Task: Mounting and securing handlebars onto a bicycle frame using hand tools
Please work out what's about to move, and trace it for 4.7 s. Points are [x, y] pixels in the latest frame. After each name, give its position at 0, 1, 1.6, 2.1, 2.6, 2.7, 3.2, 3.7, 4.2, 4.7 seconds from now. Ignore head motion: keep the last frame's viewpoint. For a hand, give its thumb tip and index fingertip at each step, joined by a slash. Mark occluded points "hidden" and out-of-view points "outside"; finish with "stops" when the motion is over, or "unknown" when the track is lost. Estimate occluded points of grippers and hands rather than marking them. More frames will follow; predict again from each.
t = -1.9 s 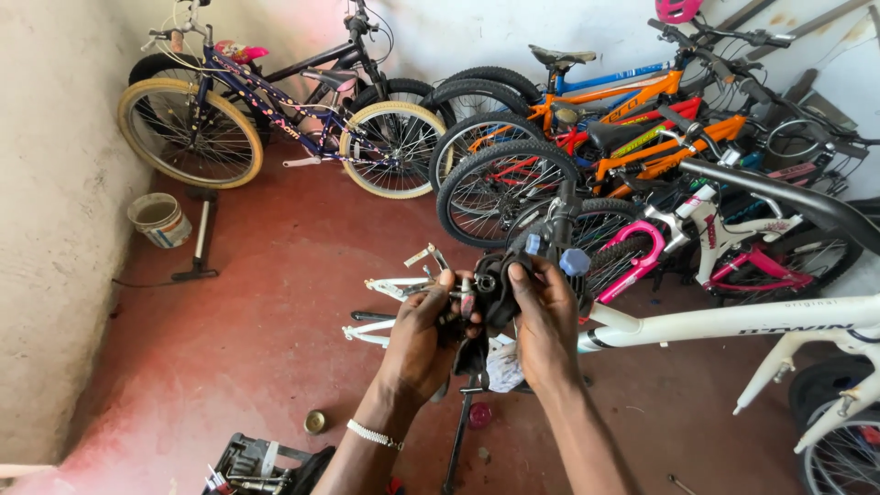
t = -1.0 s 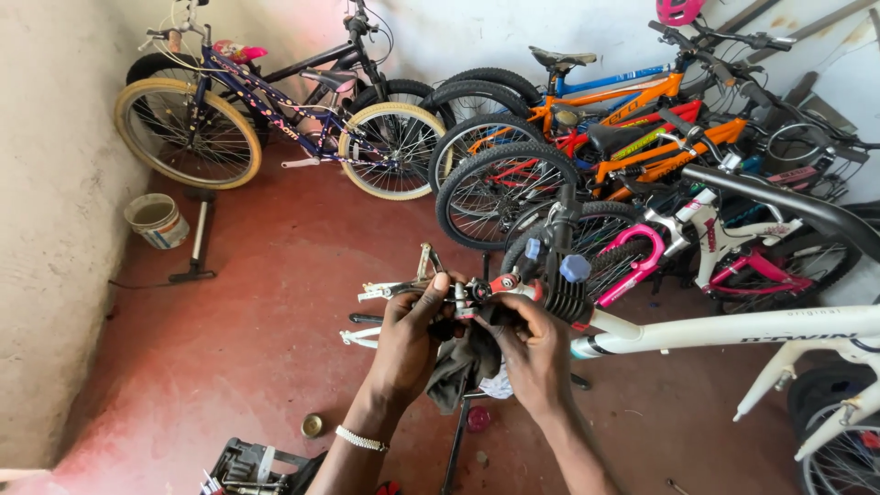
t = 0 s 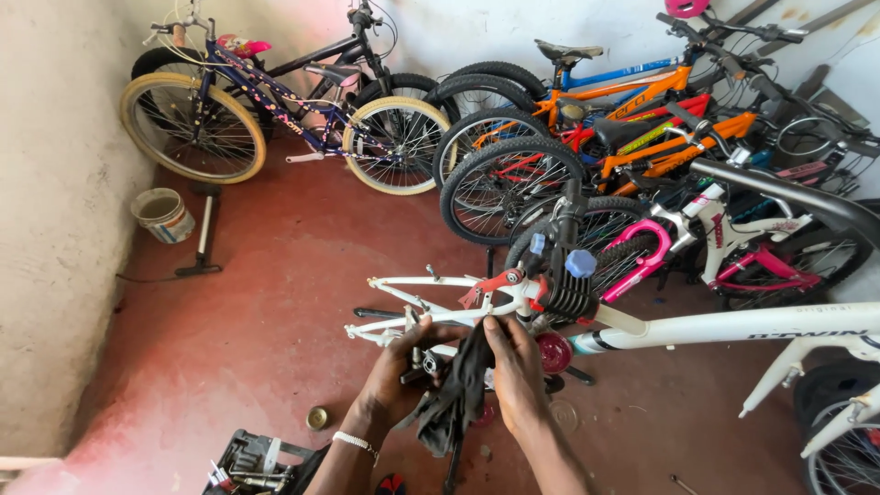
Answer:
black cloth rag: [457, 392] [397, 384] [398, 370] [402, 352] [403, 364] stops
pair of V-brake arms: [419, 357] [373, 369] [374, 363] [379, 350] [380, 355] [381, 355] [378, 356] [379, 350] stops
left hand: [423, 315]/[448, 329] [374, 343]/[386, 346] [370, 335]/[384, 339] [376, 325]/[390, 327] stops
right hand: [488, 324]/[473, 323] [432, 306]/[433, 298] [423, 302]/[416, 295] [414, 312]/[411, 306] [416, 312]/[409, 310] [412, 315]/[410, 306] [418, 313]/[408, 308] [415, 309]/[408, 306] [412, 310]/[408, 306] [431, 288]/[421, 284]

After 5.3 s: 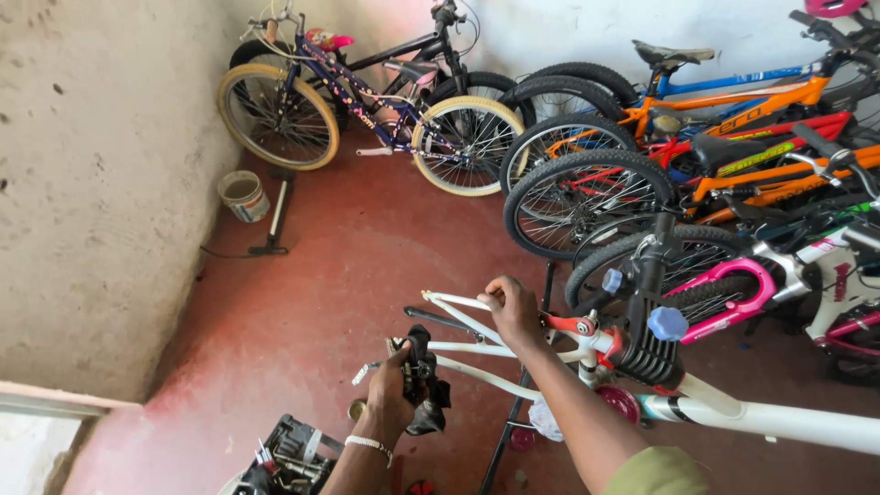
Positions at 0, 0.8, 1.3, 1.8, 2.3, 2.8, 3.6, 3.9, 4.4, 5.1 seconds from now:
black cloth rag: [426, 391] [423, 387] [431, 381] [431, 384] [430, 388] [426, 390] [414, 419] [410, 427] [444, 375] [467, 389]
pair of V-brake arms: [406, 367] [402, 366] [410, 362] [410, 365] [408, 368] [404, 372] [383, 410] [377, 409] [418, 361] [446, 386]
left hand: [404, 347]/[416, 352] [397, 344]/[411, 350] [409, 338]/[422, 343] [407, 341]/[421, 343] [407, 342]/[421, 347] [404, 349]/[419, 355] [387, 386]/[405, 391] [389, 389]/[405, 395] [428, 348]/[437, 357] [450, 360]/[467, 374]
right hand: [484, 300]/[489, 296] [478, 305]/[479, 294] [475, 305]/[480, 295] [475, 302]/[482, 294] [477, 296]/[483, 286] [473, 295]/[479, 287] [466, 301]/[471, 297] [466, 297]/[462, 300] [463, 299]/[460, 300] [528, 387]/[520, 379]

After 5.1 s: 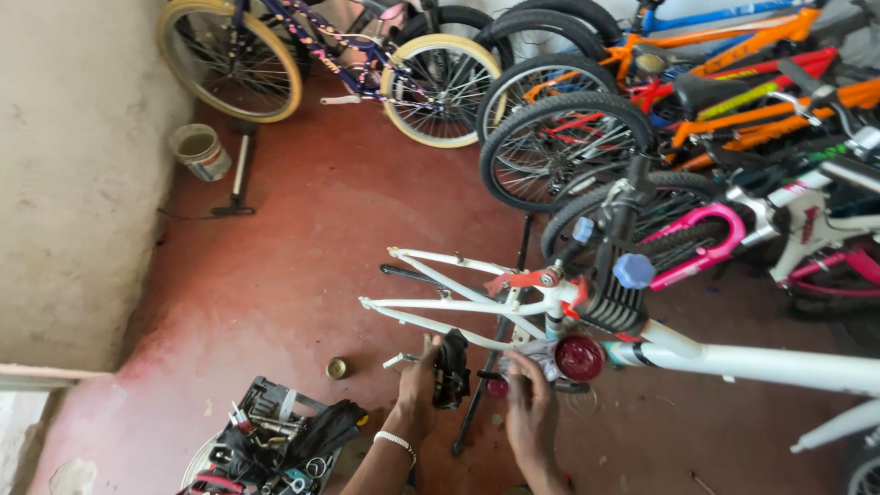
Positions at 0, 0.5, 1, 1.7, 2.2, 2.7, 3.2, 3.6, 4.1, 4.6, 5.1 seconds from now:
black cloth rag: [451, 368] [498, 399] [493, 393] [447, 416] [412, 417] [414, 422] stops
pair of V-brake arms: [429, 366] [474, 380] [469, 377] [424, 398] [393, 412] [391, 417] stops
left hand: [432, 340]/[451, 352] [490, 371]/[495, 390] [486, 368]/[492, 387] [436, 385]/[444, 401] [394, 390]/[405, 405] [392, 395]/[406, 406] stops
right hand: [513, 365]/[505, 356] [552, 374]/[578, 349] [587, 358]/[577, 351] [475, 315]/[455, 301] [459, 313]/[440, 303] [475, 304]/[452, 297] [462, 301]/[446, 295] [454, 303]/[443, 296] [452, 331]/[442, 320] [467, 312]/[443, 301] [464, 309]/[440, 301]

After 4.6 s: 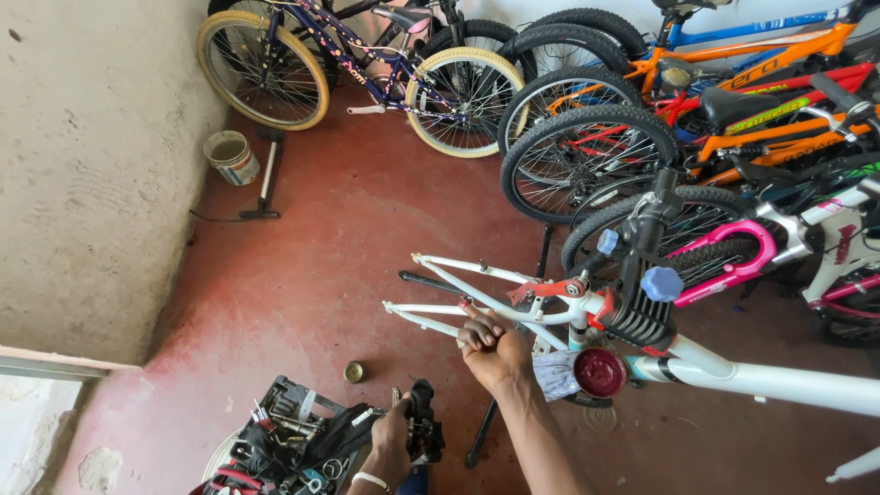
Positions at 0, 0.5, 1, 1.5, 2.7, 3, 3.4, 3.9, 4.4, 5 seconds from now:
black cloth rag: [425, 422] [425, 422] [420, 427] [419, 431] [417, 443] [411, 440] [414, 433] [415, 437] [405, 443] [409, 448]
pair of V-brake arms: [403, 415] [403, 417] [399, 420] [397, 425] [393, 434] [387, 434] [390, 429] [390, 431] [380, 445] [384, 446]
left hand: [404, 394]/[416, 409] [405, 395]/[418, 407] [403, 399]/[411, 414] [402, 403]/[405, 423] [392, 410]/[399, 424] [387, 412]/[397, 424] [388, 412]/[399, 422] [386, 414]/[400, 421] [376, 423]/[391, 434] [381, 422]/[397, 437]
right hand: [487, 312]/[464, 301] [485, 309]/[460, 300] [480, 307]/[467, 295] [493, 285]/[489, 270] [514, 278]/[526, 285] [516, 268]/[505, 259] [487, 275]/[490, 256] [502, 253]/[490, 240] [508, 263]/[484, 266] [513, 253]/[492, 266]

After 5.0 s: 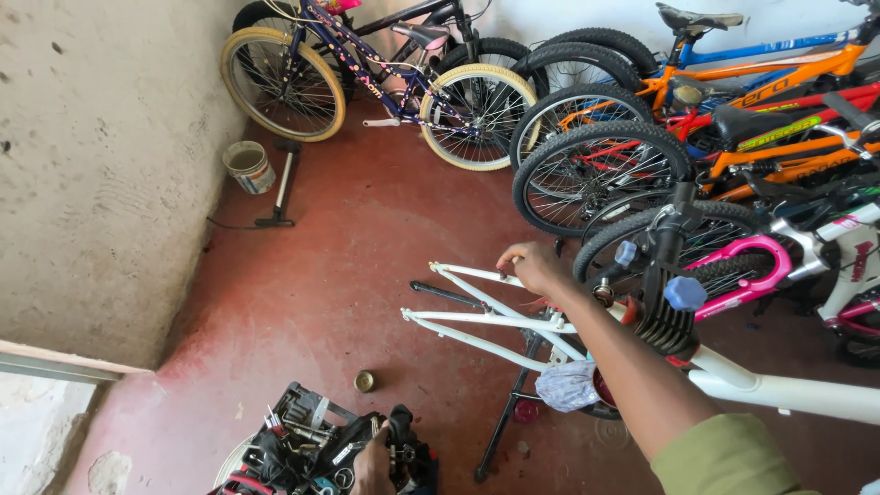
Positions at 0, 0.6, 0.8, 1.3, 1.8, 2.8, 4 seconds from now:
black cloth rag: [410, 448] [408, 450] [410, 447] [431, 432] [430, 437] [424, 445] [422, 438]
pair of V-brake arms: [385, 445] [383, 444] [384, 441] [408, 422] [408, 425] stops
left hand: [383, 422]/[399, 437] [385, 420]/[400, 435] [387, 418]/[401, 432] [410, 402]/[423, 417] [408, 405]/[421, 417] [400, 410]/[414, 423] [401, 409]/[415, 422]
right hand: [521, 258]/[500, 271] [513, 278]/[499, 281] [504, 289]/[493, 263] [488, 342]/[491, 315] [492, 318]/[479, 308] [523, 297]/[508, 276] [511, 322]/[489, 302]

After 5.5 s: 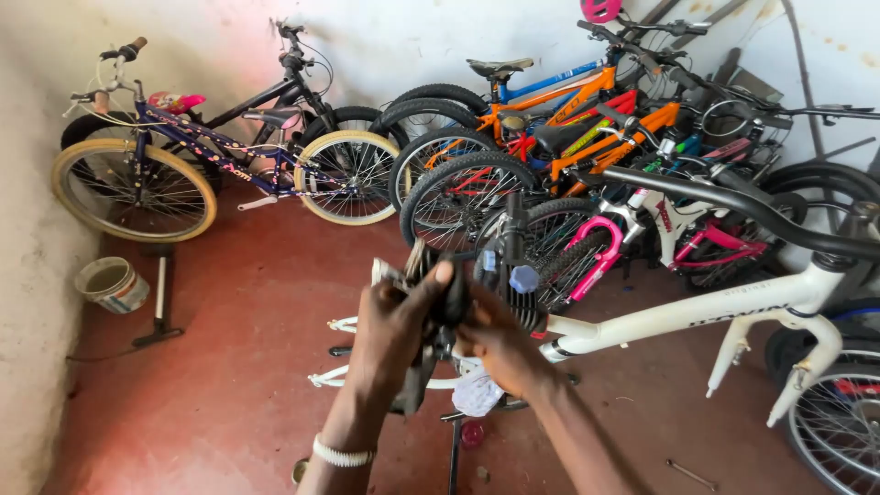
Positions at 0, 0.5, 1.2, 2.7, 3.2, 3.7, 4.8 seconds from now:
black cloth rag: [440, 316] [528, 266] [515, 269] stops
pair of V-brake arms: [408, 275] [478, 287] [445, 330] [401, 352] [402, 337] [358, 313] [369, 295]
left hand: [449, 273]/[442, 309] [509, 295]/[493, 310] [443, 314]/[462, 290] [394, 342]/[406, 350] [380, 323]/[403, 324] [346, 307]/[359, 315] [363, 300]/[362, 315]
right hand: [457, 324]/[449, 286] [557, 286]/[557, 285] [481, 340]/[474, 352] [431, 346]/[416, 339] [427, 320]/[413, 326] [384, 281]/[384, 281] [389, 267]/[394, 270]

